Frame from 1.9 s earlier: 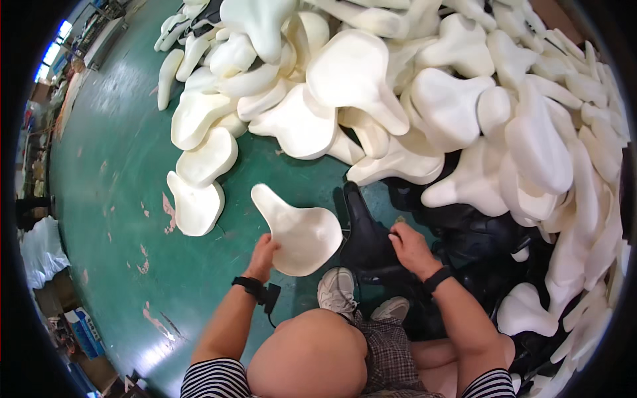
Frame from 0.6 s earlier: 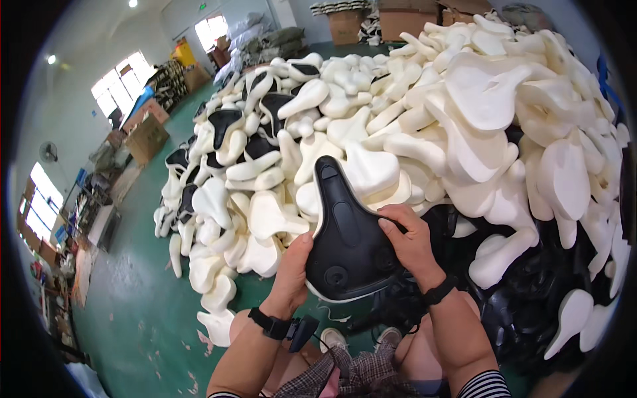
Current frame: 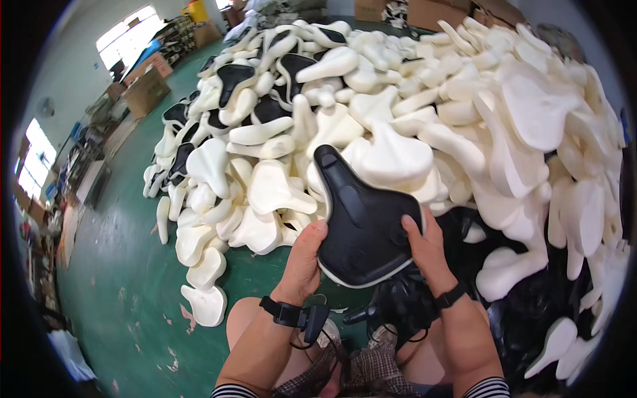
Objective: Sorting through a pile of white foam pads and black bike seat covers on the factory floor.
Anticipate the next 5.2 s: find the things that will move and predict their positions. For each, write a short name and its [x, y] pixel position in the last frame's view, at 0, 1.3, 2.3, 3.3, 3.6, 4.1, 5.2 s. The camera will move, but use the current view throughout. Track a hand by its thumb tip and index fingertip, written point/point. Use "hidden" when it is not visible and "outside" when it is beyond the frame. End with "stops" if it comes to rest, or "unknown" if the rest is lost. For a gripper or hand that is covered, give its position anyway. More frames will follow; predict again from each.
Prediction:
white foam saddle pad: [362, 233] [363, 275] hidden [231, 95] stops
black plastic saddle shell: [366, 225] [369, 269] hidden [230, 81] stops
white foam saddle pad: [274, 189] [274, 189] [274, 189] [274, 189] [274, 189] [272, 187] [352, 293]
white foam saddle with black shell: [202, 197] [202, 197] [202, 197] [202, 197] [202, 197] [202, 195] [220, 285]
left hand: [321, 221]/[333, 213] [291, 223]/[288, 215] [304, 223]/[301, 216] [175, 200]/[170, 195] [206, 214]/[193, 208] [217, 209]/[204, 196] [190, 261]/[202, 264]
right hand: [406, 219]/[411, 205] [396, 255]/[386, 251] [397, 295]/[403, 284] [383, 265]/[381, 255] [359, 251]/[359, 242] [294, 201]/[299, 183] [384, 293]/[381, 285]

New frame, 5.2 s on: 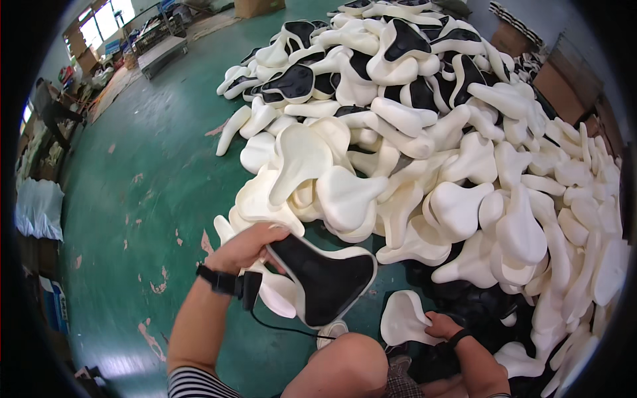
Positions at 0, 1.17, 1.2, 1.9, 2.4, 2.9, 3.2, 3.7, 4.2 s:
white foam saddle pad: [301, 157] [301, 157] [301, 157] [279, 201] [320, 219] [380, 303] hidden hidden hidden
left hand: [285, 224]/[296, 232] [345, 263]/[343, 251] [352, 277]/[350, 262] [266, 199]/[242, 189] [299, 241]/[293, 235] [353, 305]/[356, 286] [396, 307]/[407, 280] [278, 208]/[260, 206] [294, 218]/[282, 214]
right hand: [427, 329]/[425, 319] [415, 291]/[414, 280] [422, 303]/[421, 290] [393, 197]/[402, 190] [377, 230]/[380, 208] [426, 320]/[431, 293] [480, 354]/[483, 348] [439, 198]/[447, 173] [418, 161]/[418, 137]

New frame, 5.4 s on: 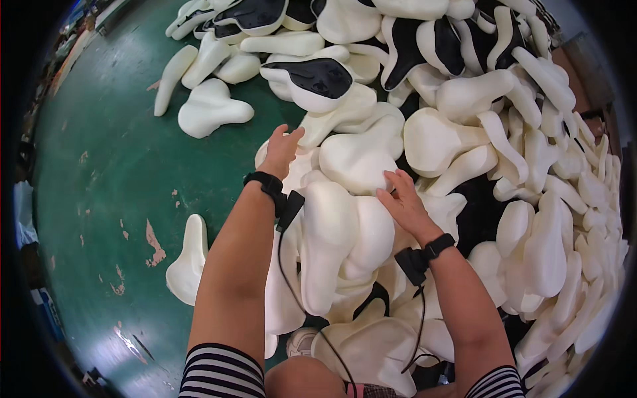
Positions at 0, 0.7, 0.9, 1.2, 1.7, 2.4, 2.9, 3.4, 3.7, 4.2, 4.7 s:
black saddle shell with white foam rim: [311, 80] [301, 106] [273, 161] stops
white foam saddle pad: [211, 108] [211, 108] [211, 108] [211, 108] [211, 108] [221, 113] [284, 124] [351, 265] stops
white foam saddle with black shell: [360, 154] [367, 167] [413, 214] [457, 298] hidden hidden hidden hidden hidden hidden hidden
bunch of white foam pads: [336, 231] [340, 229] [342, 263] [335, 300] [314, 269] hidden hidden hidden hidden hidden hidden
white foam saddle pad: hidden [359, 68] [359, 68] [359, 68] [359, 68] [359, 68] [359, 68] [359, 68] [361, 72] [346, 115] [346, 115]
left hand: [305, 128]/[288, 127] [296, 174]/[297, 160] [279, 238]/[284, 221] [278, 303]/[287, 290] [229, 195]/[210, 182] [238, 199]/[214, 185] stops
right hand: [381, 196]/[391, 174] [393, 213]/[394, 171] [436, 257]/[433, 215] [498, 294]/[483, 261] [420, 72]/[411, 59] [253, 131]/[249, 103] [339, 75]/[334, 97] [349, 97]/[355, 89] [360, 92]/[360, 82] [304, 82]/[305, 72] [285, 57]/[301, 42]

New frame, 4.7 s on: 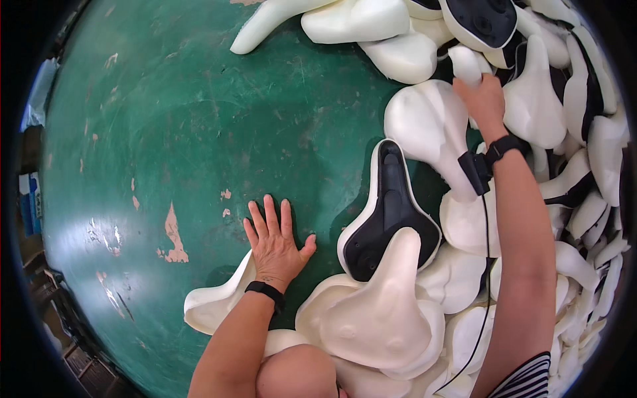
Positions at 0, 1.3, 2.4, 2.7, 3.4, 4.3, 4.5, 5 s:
white foam saddle: [428, 124] [519, 135] [513, 111] stops
white foam saddle pad: [518, 276] [518, 276] [518, 276] [518, 276] [518, 276] [488, 251] [495, 285] hidden
white foam saddle pad: hidden hidden [508, 303] [513, 327] hidden hidden hidden hidden
white foam saddle pad: hidden hidden [551, 302] [551, 302] [526, 292] hidden hidden hidden
right hand: [456, 84]/[480, 77] [507, 214]/[517, 195] [523, 306]/[530, 284] [510, 350]/[515, 342] [540, 297]/[548, 290] [519, 275]/[516, 276] [522, 318]/[521, 312] unknown

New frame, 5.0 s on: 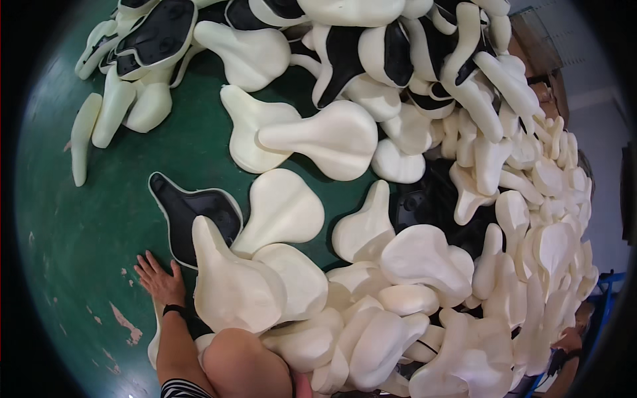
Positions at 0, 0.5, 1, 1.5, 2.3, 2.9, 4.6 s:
white foam saddle pad: [257, 134] [257, 134] [257, 134] [257, 134] [257, 134] [265, 157] hidden
white foam saddle: [330, 139] [337, 140] [313, 129] [303, 122] hidden hidden hidden
left hand: [170, 262]/[146, 250] [177, 259]/[151, 248] [178, 263]/[151, 252] [180, 264]/[152, 252] [179, 266]/[152, 254] [172, 259]/[145, 249] [176, 269]/[176, 263]
right hand: [567, 326]/[572, 315] [358, 157]/[373, 129] [322, 131]/[348, 112] [304, 115]/[316, 101] [238, 47]/[244, 45] [293, 181]/[296, 178] [497, 316]/[497, 317]

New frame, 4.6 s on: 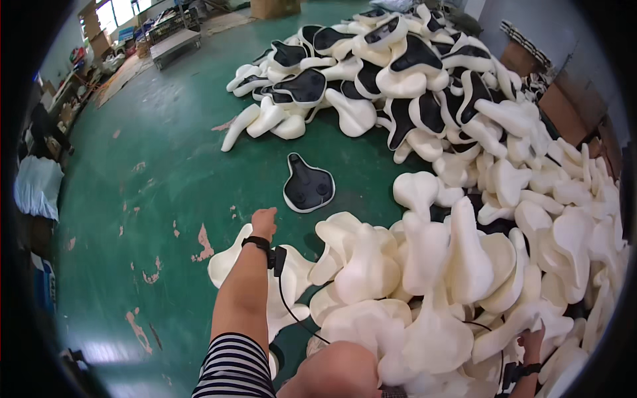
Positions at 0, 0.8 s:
black saddle shell with white foam rim: [308, 186] [291, 187]
left hand: [278, 206]/[276, 208] [254, 186]/[252, 190]
right hand: [527, 327]/[528, 328] [507, 316]/[508, 319]

